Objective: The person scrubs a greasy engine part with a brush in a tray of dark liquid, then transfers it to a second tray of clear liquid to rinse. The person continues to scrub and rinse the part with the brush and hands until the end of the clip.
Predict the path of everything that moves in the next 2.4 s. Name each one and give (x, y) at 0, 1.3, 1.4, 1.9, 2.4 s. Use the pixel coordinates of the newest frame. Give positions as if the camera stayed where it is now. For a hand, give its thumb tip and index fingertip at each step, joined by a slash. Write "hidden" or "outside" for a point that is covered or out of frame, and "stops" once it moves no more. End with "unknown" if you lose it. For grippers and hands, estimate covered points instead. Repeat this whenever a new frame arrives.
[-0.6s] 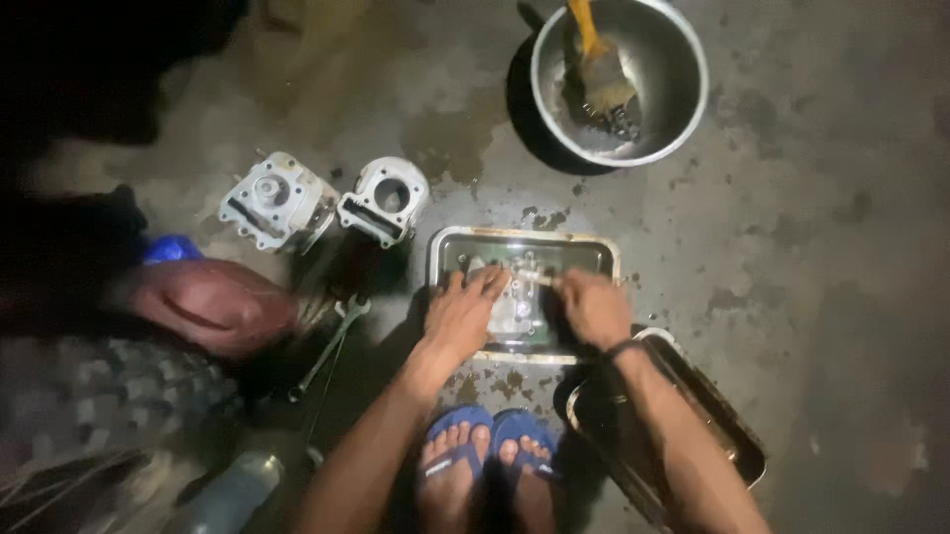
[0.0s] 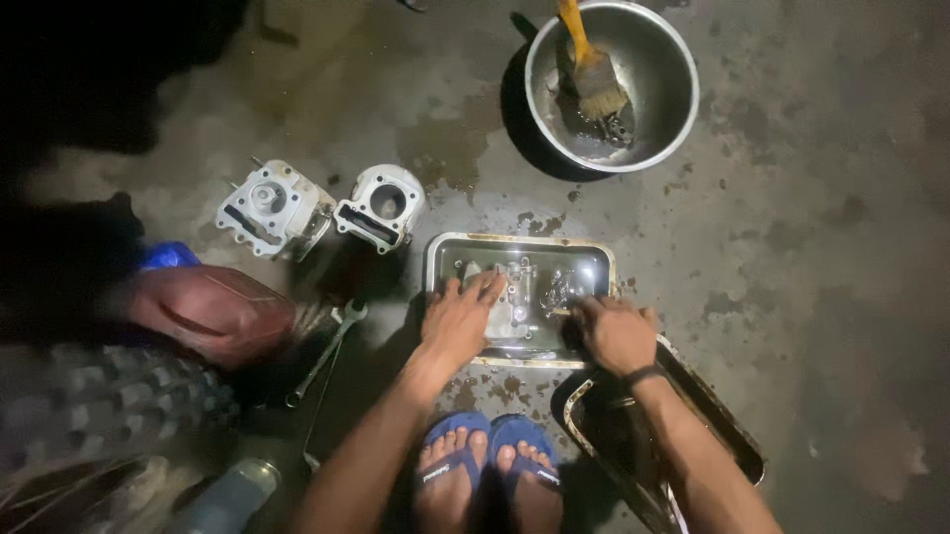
small pale scrubbing brush: (568, 310) (539, 310) stops
right hand: (591, 318)/(589, 302) (561, 308)/(561, 311) (566, 302)/(565, 305) stops

